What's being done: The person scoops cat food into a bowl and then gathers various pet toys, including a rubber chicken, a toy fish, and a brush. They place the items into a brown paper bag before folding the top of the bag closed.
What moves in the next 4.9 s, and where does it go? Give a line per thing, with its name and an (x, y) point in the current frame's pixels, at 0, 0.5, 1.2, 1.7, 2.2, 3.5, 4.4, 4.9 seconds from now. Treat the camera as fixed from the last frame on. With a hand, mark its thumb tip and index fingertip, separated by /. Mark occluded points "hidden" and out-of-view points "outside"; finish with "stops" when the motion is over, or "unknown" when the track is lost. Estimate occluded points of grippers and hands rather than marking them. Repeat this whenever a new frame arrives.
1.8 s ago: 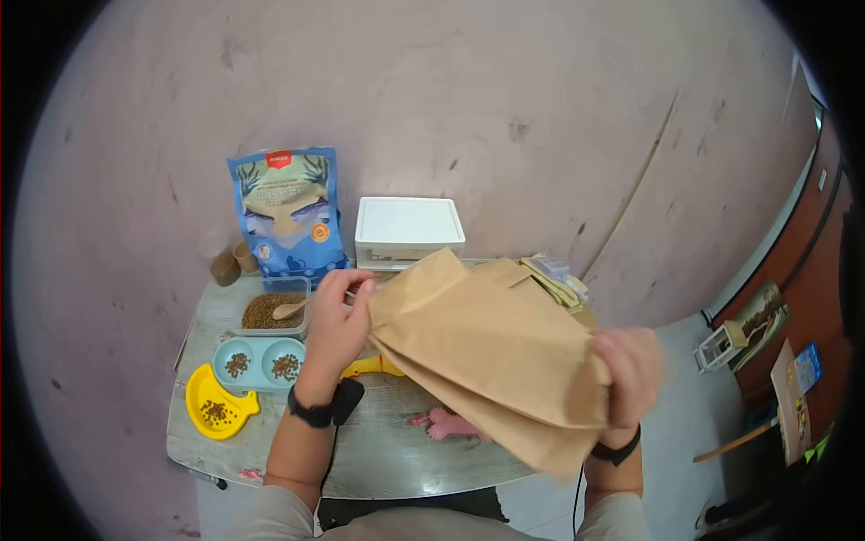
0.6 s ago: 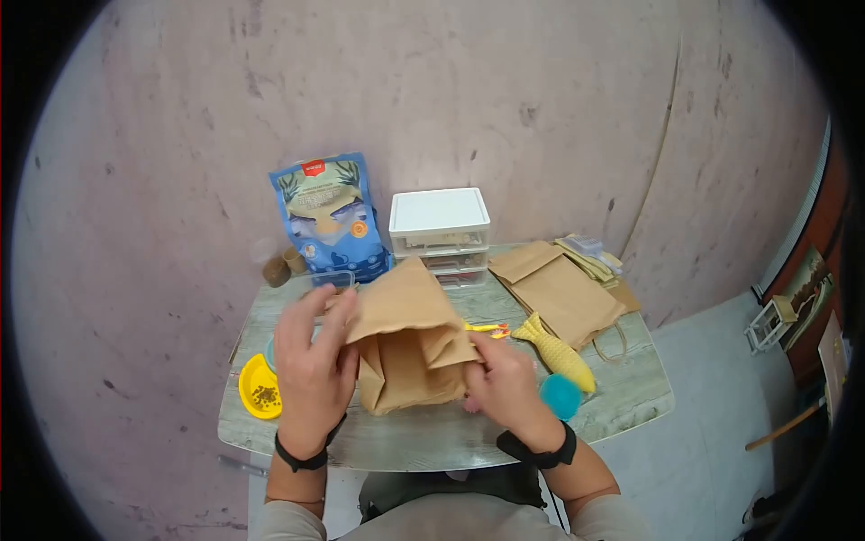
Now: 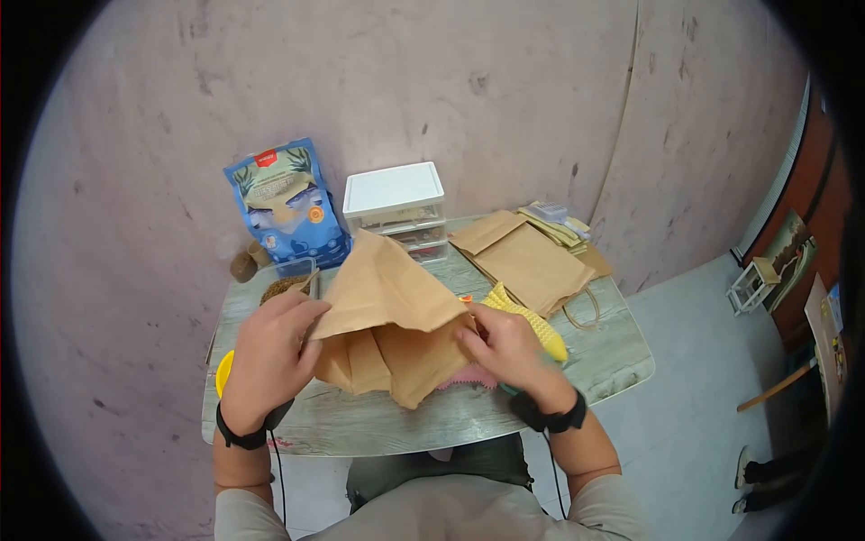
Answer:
brown paper bag: (388, 318) (416, 325) (392, 298) (392, 298) (398, 326) (392, 283) (355, 285) (342, 271)
yellow toy fish: (531, 322) (519, 316) (511, 309) (437, 316) (502, 321) (345, 297) stops
yellow rubber chicken: (464, 300) (464, 300) (464, 300) (464, 300) (464, 300) hidden hidden (452, 286)
left hand: (313, 330)/(324, 311) (376, 261)/(376, 245) (486, 360)/(493, 306) (454, 354)/(441, 324) (418, 412)/(412, 375) (339, 209)/(332, 212) (311, 200)/(306, 201) (287, 201)/(280, 205)
right hand: (464, 337)/(465, 308) (535, 341)/(545, 322) (527, 340)/(534, 306) (500, 340)/(495, 323) (505, 358)/(509, 330) (475, 310)/(475, 294) (432, 332)/(425, 301) (478, 305)/(464, 266)

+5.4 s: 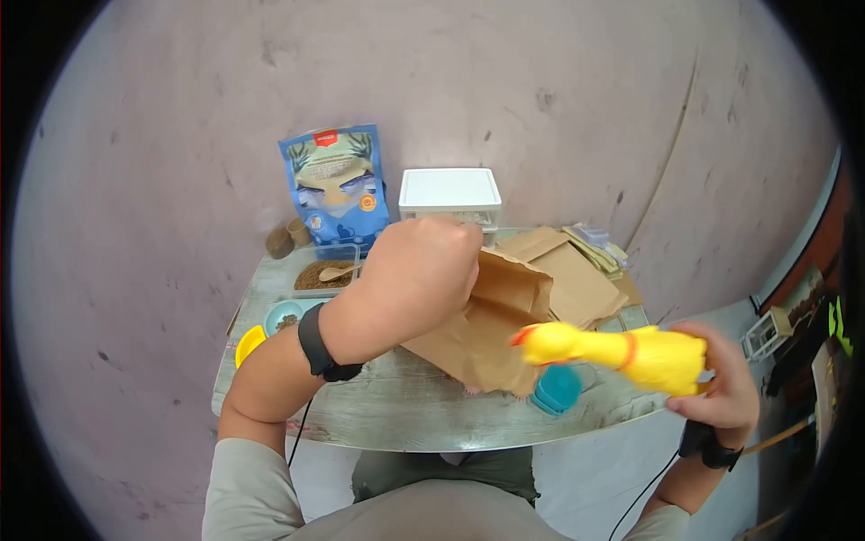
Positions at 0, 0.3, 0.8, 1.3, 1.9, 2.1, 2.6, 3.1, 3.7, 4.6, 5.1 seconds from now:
brown paper bag: (484, 322) (503, 308) (481, 341) (493, 305) (478, 313) (453, 308) (444, 267) (434, 262) (471, 283) (443, 270) (430, 269)
yellow rubber chicken: (622, 353) (574, 350) (592, 331) (489, 339) (460, 314) (452, 308) hidden hidden hidden hidden hidden
left hand: (461, 258)/(456, 256) (469, 282)/(465, 277) (451, 293)/(450, 284) (486, 319)/(487, 312) (466, 295)/(469, 287) (442, 268)/(441, 261) (404, 165)/(401, 170) (383, 278)/(375, 246) (458, 249)/(440, 233) (396, 239)/(392, 230) (379, 233)/(380, 233)
right hand: (668, 403)/(673, 331) (597, 392)/(609, 340) (620, 381)/(623, 339) (473, 355)/(508, 334) (428, 313)/(427, 296) (467, 348)/(475, 314) (489, 237)/(500, 237) (509, 223)/(515, 168) (518, 231)/(520, 216) (513, 210)/(509, 196) (499, 236)/(513, 210)

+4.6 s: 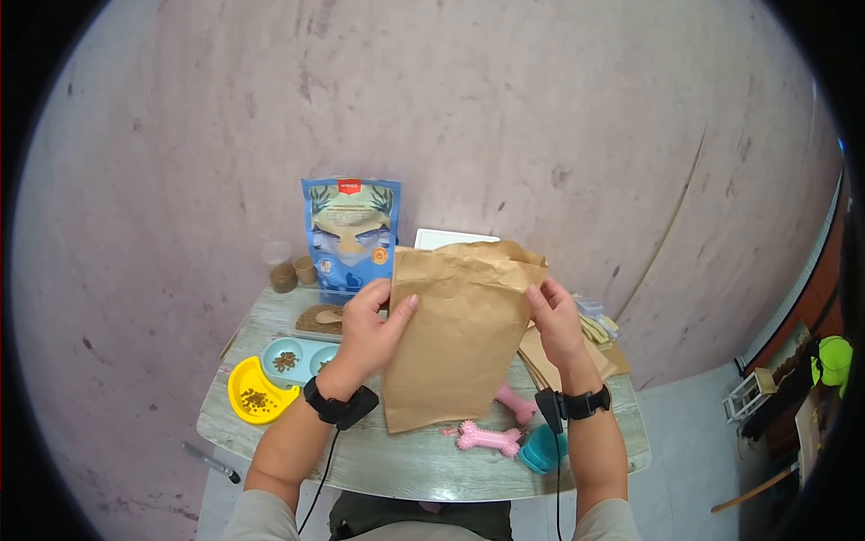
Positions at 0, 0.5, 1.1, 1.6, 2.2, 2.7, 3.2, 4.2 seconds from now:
brown paper bag: (454, 335) (443, 333) (449, 336) (449, 338) (451, 345) (451, 352) (447, 353) (436, 346)
left hand: (417, 303)/(412, 293) (401, 296)/(401, 295) (403, 306)/(402, 299) (408, 266)/(401, 249) (476, 278)/(472, 276) (504, 301)/(505, 289) (490, 308)/(484, 289) (479, 279)/(471, 268)
right hand: (525, 286)/(521, 272) (510, 310)/(523, 285) (508, 315)/(504, 307) (504, 332)/(508, 322) (506, 341)/(515, 324) (501, 316)/(506, 313) (485, 336)/(494, 317) (460, 382)/(466, 376)

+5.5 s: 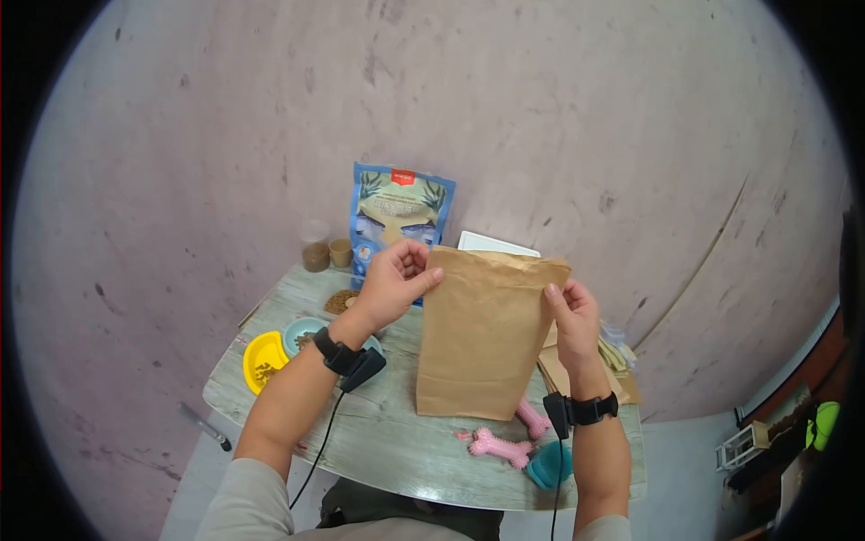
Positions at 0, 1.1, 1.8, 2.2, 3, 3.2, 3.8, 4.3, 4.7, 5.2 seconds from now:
brown paper bag: (484, 334) (487, 363) (476, 356) (471, 348) (496, 325) (490, 321) (487, 348) (474, 351) stops
left hand: (439, 271)/(431, 259) (502, 331)/(512, 294) (466, 331)/(446, 296) (489, 301)/(480, 310) (499, 272)/(501, 272) (475, 259)/(472, 231) (459, 276)/(473, 273) (496, 289)/(490, 284) (477, 293)/(474, 285) (446, 287)/(442, 282)
right hand: (553, 284)/(548, 283) (543, 317)/(544, 308) (537, 325)/(554, 281) (524, 310)/(551, 267) (551, 298)/(548, 279) (556, 289)/(550, 280) (565, 306)/(551, 294) (542, 310)/(548, 308) (526, 301)/(535, 302) (552, 308)/(556, 306)

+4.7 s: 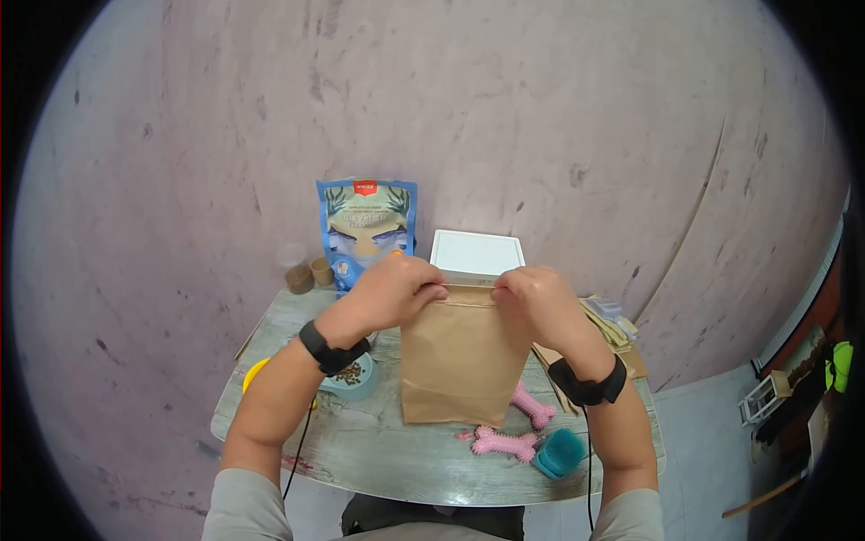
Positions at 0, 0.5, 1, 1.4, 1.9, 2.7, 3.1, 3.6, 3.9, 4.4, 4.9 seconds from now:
brown paper bag: (459, 354) (460, 353) (525, 285) (499, 271) (492, 284) (579, 249) (573, 263) (559, 266) stops
brown paper bag: (551, 361) (551, 361) (551, 361) (573, 348) (571, 346) (665, 377) (680, 385) (675, 374) (664, 365) (537, 384) (446, 362)
left hand: (445, 294)/(441, 286) (415, 292)/(410, 288) (480, 219)/(474, 229) (457, 188)/(452, 197) (452, 204)/(445, 215) (551, 169)/(545, 179) (564, 208)/(561, 216) (538, 228)/(519, 206) (545, 256)/(542, 225) (457, 376)/(463, 364) (519, 396)/(509, 384)
right hand: (498, 293)/(507, 294) (527, 296)/(532, 293) (611, 232)/(611, 223) (605, 404)/(606, 374) (583, 392)/(584, 391) (727, 391)/(727, 380) (743, 395)/(744, 390) (734, 388)/(735, 384) (727, 382)/(729, 375) (591, 414)/(587, 404) (512, 406)/(511, 391)

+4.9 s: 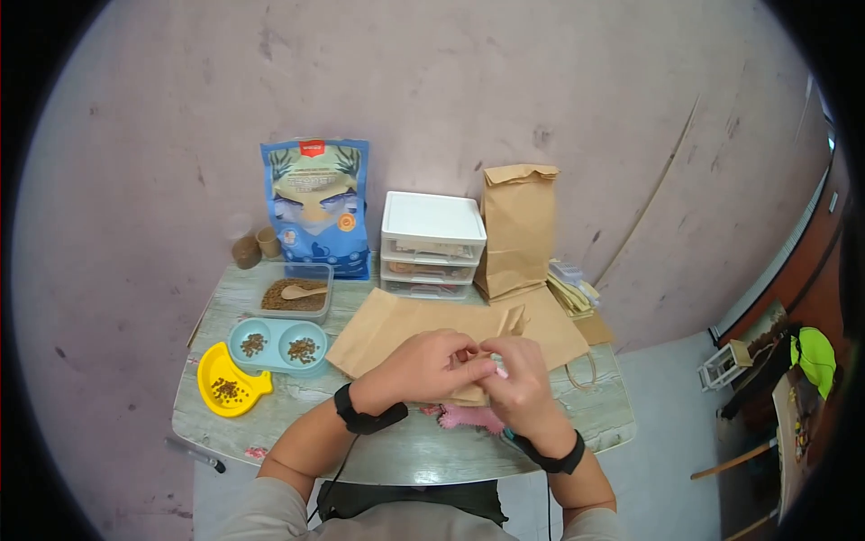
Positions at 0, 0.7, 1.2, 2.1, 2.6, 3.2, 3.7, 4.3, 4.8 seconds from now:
brown paper bag: (406, 335) (389, 348) (392, 348) (449, 355) (451, 348) (459, 370) (447, 363) (445, 368) (434, 354)
pink spiky bone toy: (470, 417) (470, 417) hidden hidden (475, 414) (519, 395) (457, 405) (447, 389) hidden
left hand: (488, 370)/(475, 356) (460, 329)/(445, 355) (459, 355)/(449, 364) (429, 312)/(427, 312) (431, 309)/(428, 311) (448, 328)/(443, 328) (468, 354)/(463, 356) (458, 341)/(454, 346) (483, 428)/(492, 388)
right hand: (482, 381)/(479, 366) (429, 385)/(420, 364) (424, 406)/(419, 374) (443, 387)/(450, 361) (500, 402)/(501, 389) (536, 418)/(534, 396) (481, 416)/(475, 400) (477, 404)/(473, 393) (505, 394)/(509, 377)

